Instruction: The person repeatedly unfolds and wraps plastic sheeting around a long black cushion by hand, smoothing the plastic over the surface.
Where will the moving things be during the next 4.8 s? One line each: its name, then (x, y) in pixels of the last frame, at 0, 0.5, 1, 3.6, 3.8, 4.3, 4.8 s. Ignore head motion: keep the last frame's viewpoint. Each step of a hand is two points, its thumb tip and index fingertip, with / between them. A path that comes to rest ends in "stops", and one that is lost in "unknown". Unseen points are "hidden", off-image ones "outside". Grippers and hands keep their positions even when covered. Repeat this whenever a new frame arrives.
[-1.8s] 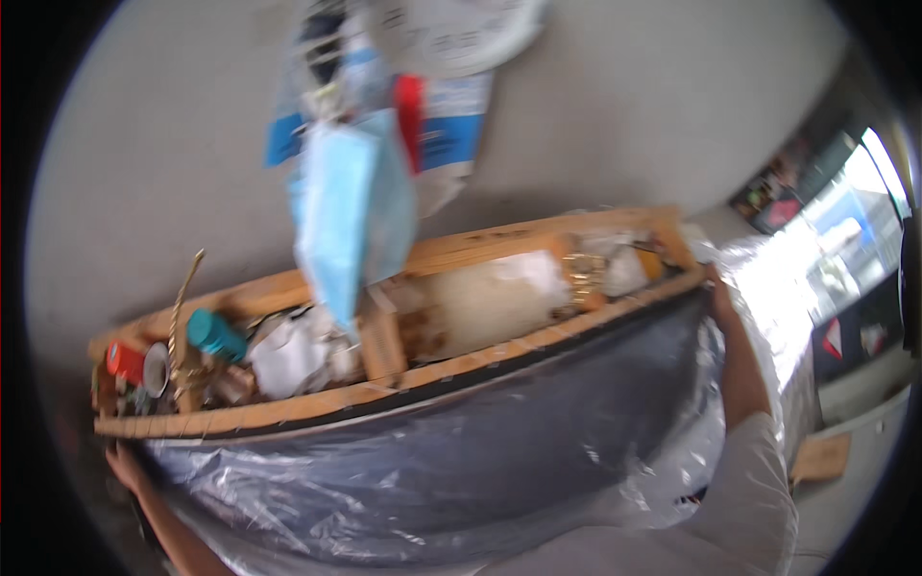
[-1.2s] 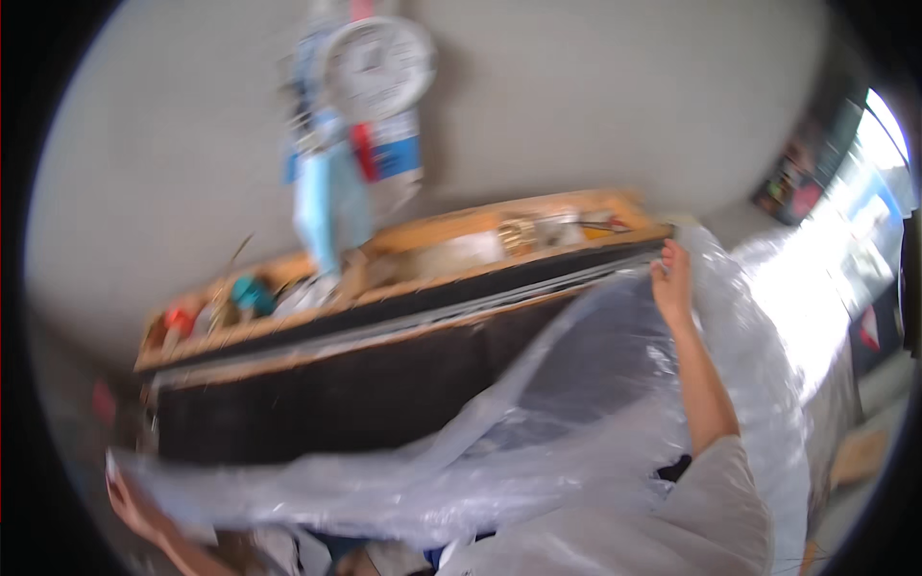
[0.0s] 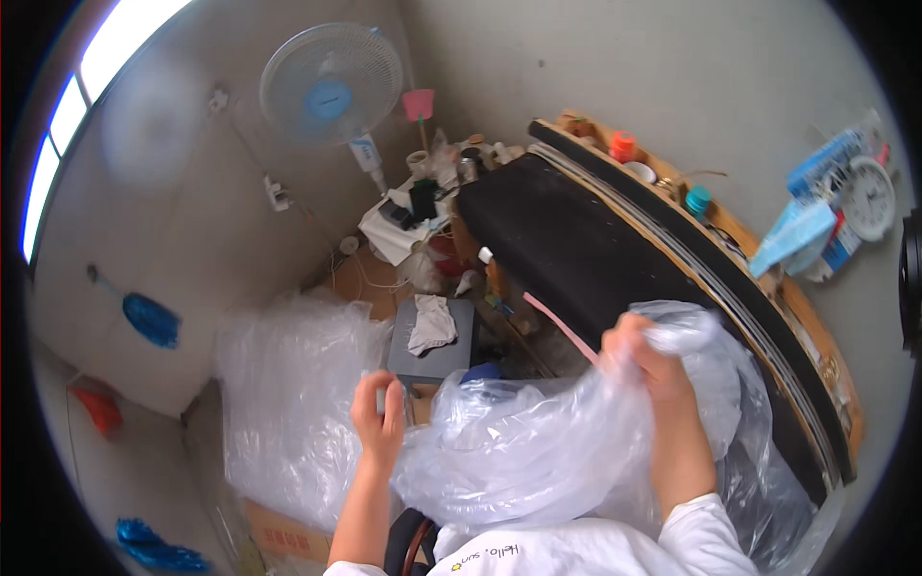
clear plastic sheet: (562, 439) (534, 468) (230, 266) (173, 309) (202, 304) (117, 327) (98, 309)
left hand: (414, 412)/(398, 398) (434, 537)/(430, 526) (185, 332)/(179, 342) (196, 381)/(211, 386) (182, 300)/(196, 293) unknown
right hand: (617, 370)/(600, 370) (592, 447)/(594, 442) (297, 119)/(302, 121) outside (262, 104)/(277, 103) (181, 280)/(180, 281) (195, 169)/(180, 167)

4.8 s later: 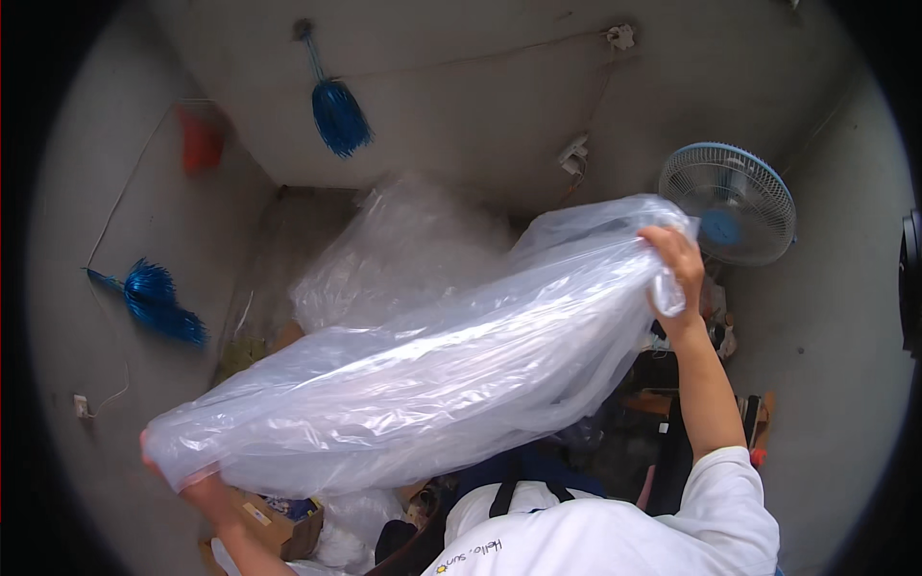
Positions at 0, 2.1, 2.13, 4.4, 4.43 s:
left hand: (189, 443)/(158, 425) (644, 519)/(657, 513) (647, 530)/(658, 524) outside outside
right hand: (657, 258)/(650, 232) outside outside outside outside

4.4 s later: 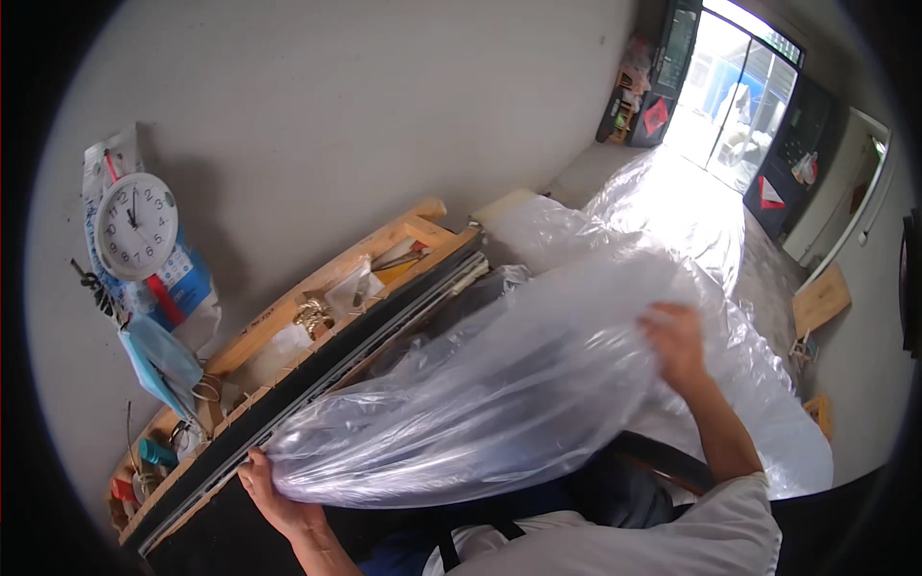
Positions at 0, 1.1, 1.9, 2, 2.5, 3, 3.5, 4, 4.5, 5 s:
long clear plastic sheet: (490, 396) (336, 516) (335, 537) (333, 538) (405, 473) (483, 409) (587, 396) (662, 425) (627, 430) (524, 451)
left hand: (260, 458)/(266, 468) outside outside outside (208, 568)/(187, 569) (224, 529)/(200, 526) (233, 508)/(201, 498) (467, 483)/(463, 462) (411, 494)/(405, 480) unknown
right hand: (636, 368)/(620, 360) (490, 340)/(483, 312) (493, 342)/(485, 318) (495, 343)/(486, 319) (487, 396)/(483, 354) (670, 342)/(678, 332) (762, 407)/(754, 410) (566, 478)/(563, 462) (547, 418)/(549, 409) (705, 295)/(702, 274)

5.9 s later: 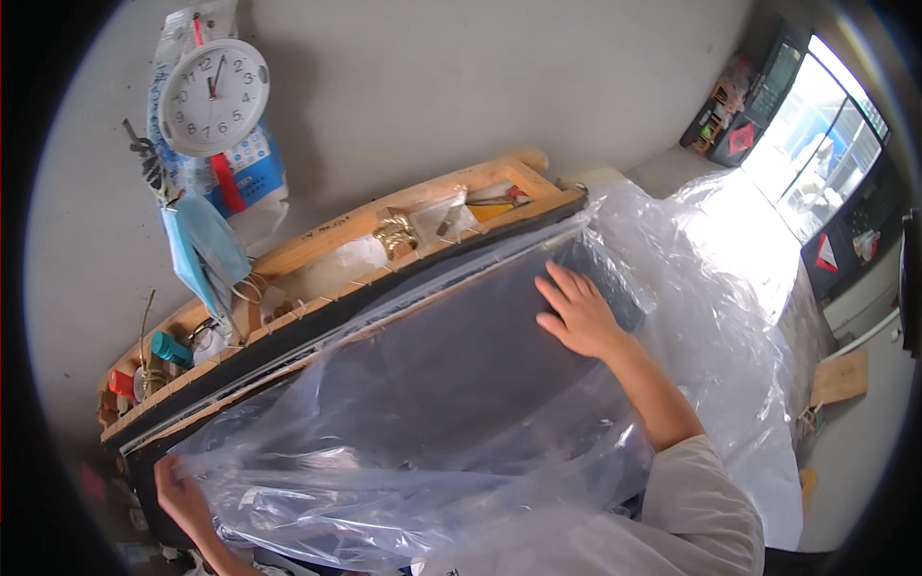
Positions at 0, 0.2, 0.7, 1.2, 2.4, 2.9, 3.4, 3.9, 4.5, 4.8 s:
long clear plastic sheet: (425, 432) (387, 450) (353, 470) (350, 480) (385, 438) (463, 435) (466, 435) (360, 443) (377, 410) (394, 435)
left hand: (188, 497)/(181, 480) (183, 535)/(182, 513) (185, 510)/(181, 514) (189, 534)/(185, 534) (173, 473)/(166, 468) unknown
right hand: (560, 308)/(558, 283) (565, 333)/(563, 315) (548, 295)/(548, 267) (585, 294)/(588, 270) (549, 296)/(560, 275) (605, 301)/(621, 283) (542, 301)/(542, 294) (559, 226)/(562, 227) (575, 209)/(581, 209) (558, 261)/(555, 251)

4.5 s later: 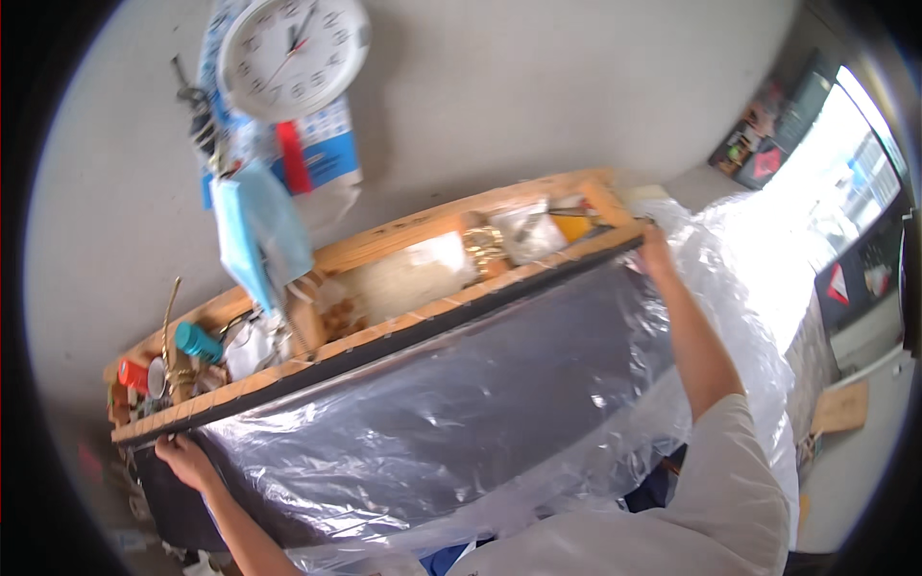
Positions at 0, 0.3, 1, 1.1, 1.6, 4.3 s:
long clear plastic sheet: (454, 418) (491, 449) (556, 484) (570, 464) (479, 453) (463, 464)
left hand: (172, 435)/(161, 434) (140, 507)/(129, 504) (557, 414)/(551, 411) (516, 431)/(512, 427) (211, 485)/(210, 481) unknown
right hand: (647, 228)/(649, 227) (632, 278)/(630, 268) (564, 395)/(567, 385) (593, 377)/(599, 358) (541, 415)/(544, 393) (651, 263)/(650, 258)

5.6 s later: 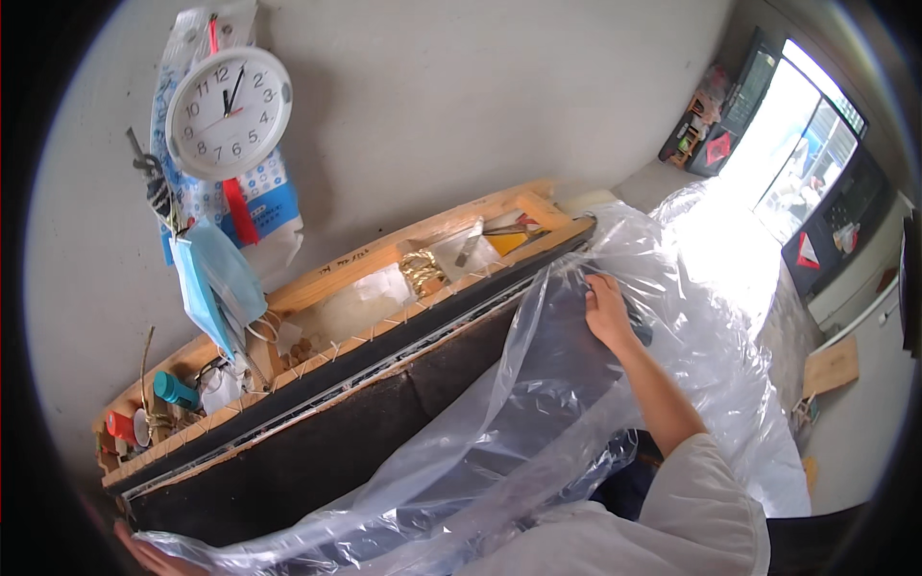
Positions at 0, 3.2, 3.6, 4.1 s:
long clear plastic sheet: (497, 439) (500, 455) (499, 459) (497, 465)
right hand: (586, 294)/(587, 276) (578, 375)/(585, 340) (579, 343)/(585, 314) (556, 315)/(557, 309)

